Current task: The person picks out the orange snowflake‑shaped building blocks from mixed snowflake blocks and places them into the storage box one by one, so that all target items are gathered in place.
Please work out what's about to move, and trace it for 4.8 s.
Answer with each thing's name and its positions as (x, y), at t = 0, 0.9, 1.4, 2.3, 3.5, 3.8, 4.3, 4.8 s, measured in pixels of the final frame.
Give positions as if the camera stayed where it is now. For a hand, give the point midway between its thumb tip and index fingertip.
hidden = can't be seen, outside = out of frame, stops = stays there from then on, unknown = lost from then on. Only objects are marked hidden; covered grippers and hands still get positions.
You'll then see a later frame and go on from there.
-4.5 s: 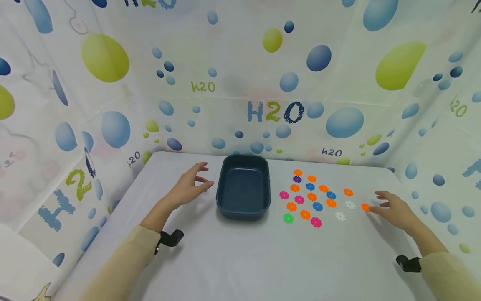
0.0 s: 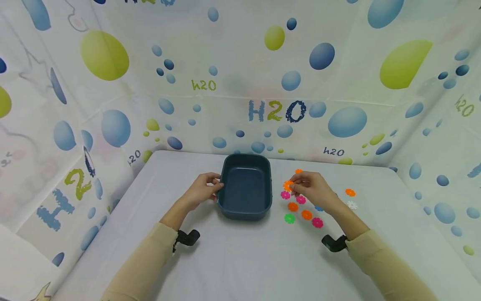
orange snowflake block: (289, 186) (250, 184) (239, 186) (234, 185) (232, 190) stops
right hand: (284, 185) (245, 182) (234, 184) (230, 183) (232, 183) (237, 181) (268, 183) (307, 185)

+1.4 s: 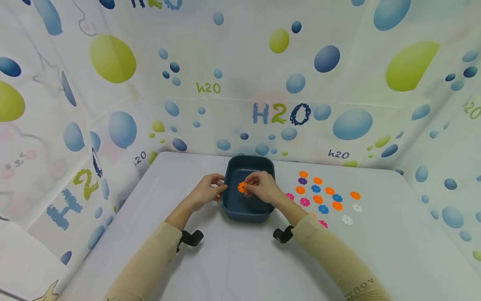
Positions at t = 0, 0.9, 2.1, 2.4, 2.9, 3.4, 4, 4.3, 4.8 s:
right hand: (238, 186) (234, 184) (236, 184) (241, 183) (272, 185) (311, 187) (347, 188) (354, 192) (352, 196)

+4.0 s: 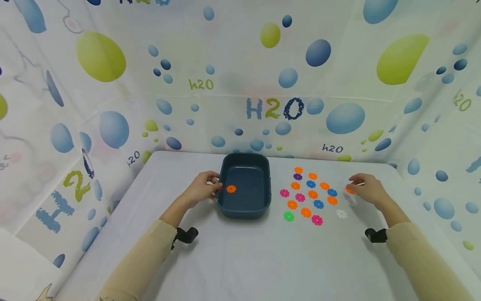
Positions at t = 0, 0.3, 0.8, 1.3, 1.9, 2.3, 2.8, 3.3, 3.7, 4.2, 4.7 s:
orange snowflake block: (349, 190) (349, 190) (349, 189) (350, 189) (349, 188) (344, 188) (329, 184) (310, 187) (295, 188) (281, 190) (261, 189)
right hand: (341, 183) (348, 187) (346, 191) (348, 190) (347, 187) (341, 184) (326, 182) (307, 185) (292, 187) (278, 188) (258, 187)

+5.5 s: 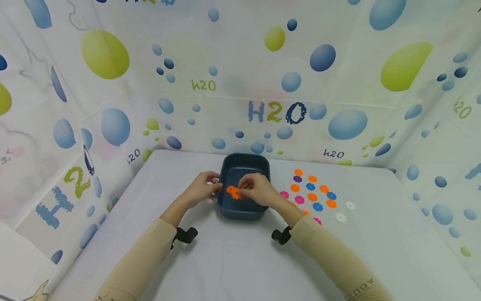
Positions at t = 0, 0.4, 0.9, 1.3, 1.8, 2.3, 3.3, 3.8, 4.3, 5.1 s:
right hand: (232, 190) (227, 191) (227, 194) (225, 195) (225, 193) (226, 193) (247, 187) (284, 189) (316, 194) (328, 203)

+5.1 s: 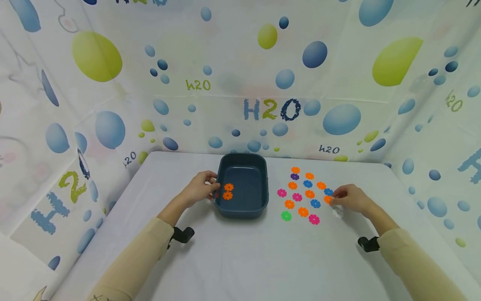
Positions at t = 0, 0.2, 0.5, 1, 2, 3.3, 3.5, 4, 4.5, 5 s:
orange snowflake block: (328, 200) (328, 200) (328, 199) (327, 199) (309, 188) (230, 202) (225, 206) (223, 208) stops
right hand: (325, 199) (325, 200) (325, 201) (326, 200) (306, 187) (227, 200) (222, 202) (218, 205) stops

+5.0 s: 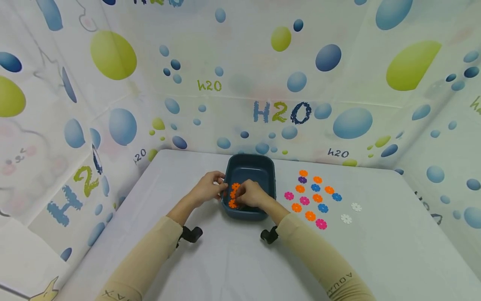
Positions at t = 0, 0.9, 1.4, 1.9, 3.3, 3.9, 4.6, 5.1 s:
right hand: (230, 200) (230, 201) (231, 198) (244, 194) (329, 186) (325, 189) (325, 187) (321, 182)

